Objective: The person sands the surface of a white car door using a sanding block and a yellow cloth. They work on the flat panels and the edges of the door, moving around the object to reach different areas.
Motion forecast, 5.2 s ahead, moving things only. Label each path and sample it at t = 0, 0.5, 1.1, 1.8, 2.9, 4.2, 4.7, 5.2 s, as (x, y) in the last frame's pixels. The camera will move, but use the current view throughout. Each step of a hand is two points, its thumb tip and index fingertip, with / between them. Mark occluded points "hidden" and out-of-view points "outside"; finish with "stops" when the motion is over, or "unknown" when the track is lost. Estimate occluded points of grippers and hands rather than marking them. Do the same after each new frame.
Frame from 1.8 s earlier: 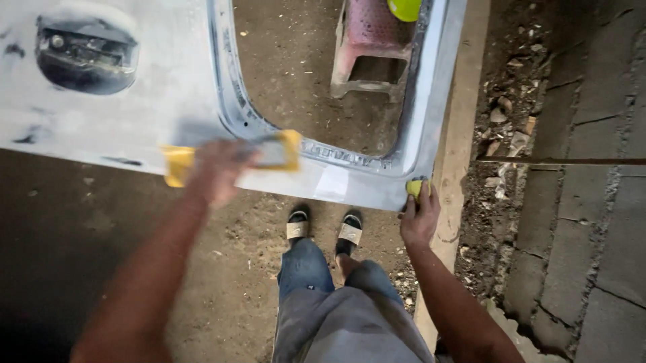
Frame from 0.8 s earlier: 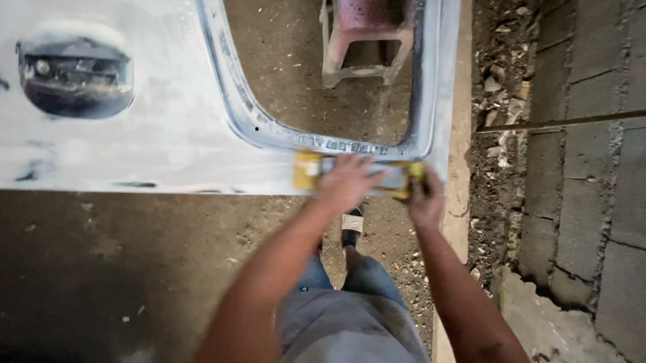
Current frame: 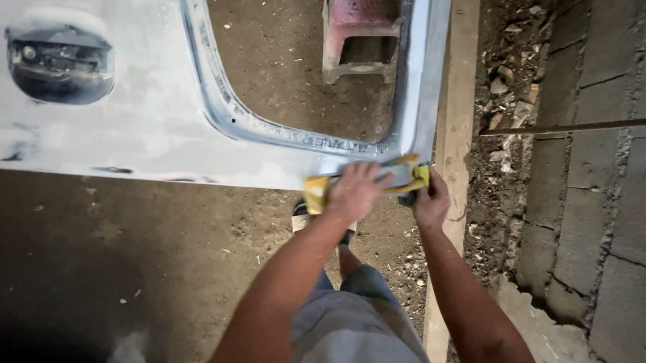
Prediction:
grey sanding block with yellow sandpaper: (363, 183) (279, 173) (274, 173) (272, 176) (401, 179) (301, 185) (207, 179) (302, 194)
yellow cloth: (419, 178) (421, 181) (444, 186) (443, 187) (457, 210) (437, 225) (412, 181) (395, 179)
left hand: (363, 194)/(386, 177) (295, 180)/(311, 171) (285, 187)/(304, 168) (294, 184)/(315, 170) (423, 181)/(419, 163) (315, 185)/(318, 172) (231, 183)/(242, 168) (313, 200)/(318, 186)
right hand: (420, 183)/(430, 169) (423, 182)/(430, 170) (449, 186)/(452, 179) (446, 186)/(452, 178) (459, 208)/(461, 199) (438, 224)/(441, 217) (412, 186)/(424, 173) (393, 185)/(405, 172)

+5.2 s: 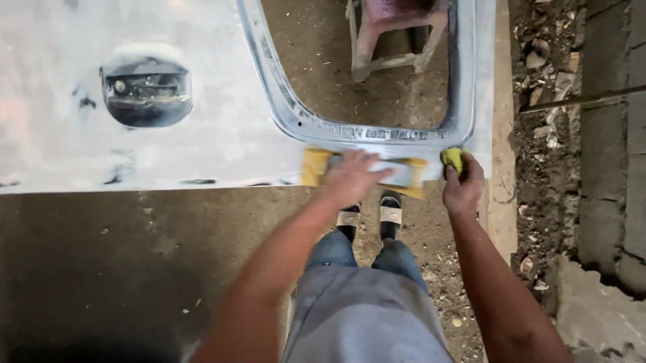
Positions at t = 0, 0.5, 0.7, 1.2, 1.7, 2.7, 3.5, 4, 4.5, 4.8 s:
grey sanding block with yellow sandpaper: (363, 171) (313, 165) (337, 166) (307, 164) (202, 174) (301, 171) (449, 142) (468, 27) (466, 29) (462, 66)
yellow cloth: (452, 160) (455, 157) (459, 155) (446, 155) (434, 151) (446, 146) (491, 139) (502, 136) (508, 126) (513, 122)
left hand: (376, 176)/(378, 164) (328, 172)/(335, 156) (345, 173)/(354, 158) (320, 175)/(334, 157) (232, 171)/(226, 156) (317, 180)/(316, 155) (457, 146)/(469, 122) (476, 43)/(484, 8) (473, 46)/(485, 10) (468, 73)/(476, 44)
right hand: (450, 166)/(463, 152) (450, 164)/(465, 151) (454, 165)/(469, 151) (443, 162)/(459, 149) (428, 158)/(445, 146) (442, 159)/(453, 139) (493, 138)/(489, 132) (506, 133)/(499, 130) (514, 118)/(503, 117) (518, 117)/(507, 114)

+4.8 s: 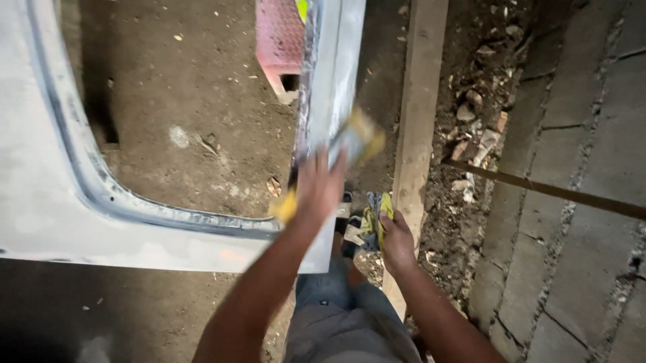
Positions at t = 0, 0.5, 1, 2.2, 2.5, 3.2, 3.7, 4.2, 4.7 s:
grey sanding block with yellow sandpaper: (329, 164) (334, 108) (329, 180) (327, 176) (324, 173) (325, 177) (314, 179) (321, 15) outside
yellow cloth: (381, 218) (381, 215) (371, 181) (318, 167) (305, 170) (267, 212) (273, 208) (291, 146) (296, 112)
left hand: (335, 171)/(341, 145) (348, 121)/(344, 88) (335, 194)/(330, 159) (317, 181)/(303, 170) (301, 179)/(294, 173) (255, 225)/(254, 216) (270, 210)/(263, 200) (295, 155)/(282, 139) (290, 112)/(277, 88)
right hand: (383, 215)/(378, 207) (386, 211)/(383, 202) (372, 184)/(380, 168) (339, 167)/(339, 157) (332, 175)/(344, 166) (305, 177)/(345, 164) (308, 194)/(309, 168) (317, 56)/(317, 22) (311, 20)/outside

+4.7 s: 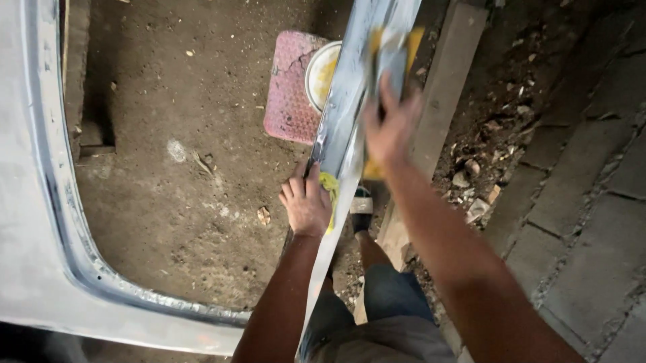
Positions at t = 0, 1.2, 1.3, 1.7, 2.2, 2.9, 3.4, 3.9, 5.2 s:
grey sanding block with yellow sandpaper: (390, 96) (415, 38) (423, 17) outside outside outside outside outside outside
yellow cloth: (327, 192) (377, 29) outside outside (353, 68) (358, 60) (361, 61) (359, 56) (358, 57)
left hand: (320, 188)/(313, 165) (374, 47)/(375, 17) outside outside (351, 89)/(344, 65) (356, 80)/(350, 57) (359, 79)/(352, 54) (356, 75)/(351, 53) (354, 74)/(350, 54)
right hand: (365, 112)/(384, 81) (394, 53)/(419, 19) (400, 30)/outside (393, 14)/outside outside outside outside outside outside

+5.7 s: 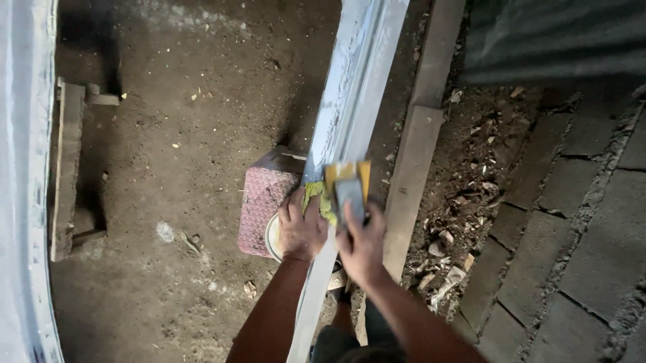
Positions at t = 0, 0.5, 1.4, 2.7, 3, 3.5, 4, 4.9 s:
grey sanding block with yellow sandpaper: (350, 214) (365, 184) (355, 177) (374, 138) (403, 70) (362, 231) (351, 222) (354, 265)
yellow cloth: (317, 199) (320, 197) (321, 199) (322, 204) (322, 204) (315, 257) (304, 305) (307, 304)
left hand: (319, 215)/(313, 193) (320, 213)/(314, 192) (321, 213)/(314, 194) (322, 217)/(316, 199) (322, 221)/(315, 202) (313, 276)/(309, 259) (301, 320)/(298, 305) (303, 317)/(300, 305)
right hand: (336, 221)/(352, 197) (345, 189)/(364, 164) (347, 192)/(352, 166) (362, 146)/(384, 117) (379, 77)/(397, 41) (345, 238)/(353, 216) (339, 234)/(347, 210) (339, 272)/(352, 252)

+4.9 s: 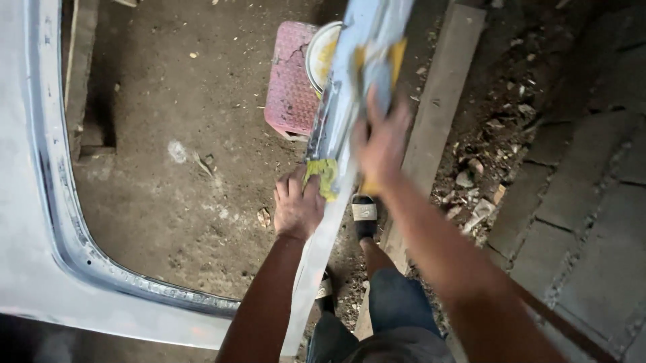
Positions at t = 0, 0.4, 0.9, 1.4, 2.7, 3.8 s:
grey sanding block with yellow sandpaper: (376, 109) (337, 200) (328, 247) (360, 150) (368, 136) (348, 143)
yellow cloth: (322, 176) (298, 241) (286, 266) (288, 266) (288, 269) (308, 175)
left hand: (317, 192)/(314, 176) (293, 255)/(291, 239) (283, 278)/(281, 262) (284, 279)/(283, 264) (284, 277)/(282, 261) (324, 197)/(310, 172)
right hand: (359, 124)/(375, 86) (327, 213)/(337, 185) (314, 253)/(341, 229) (337, 167)/(352, 136) (353, 144)/(358, 115) (340, 164)/(345, 124)

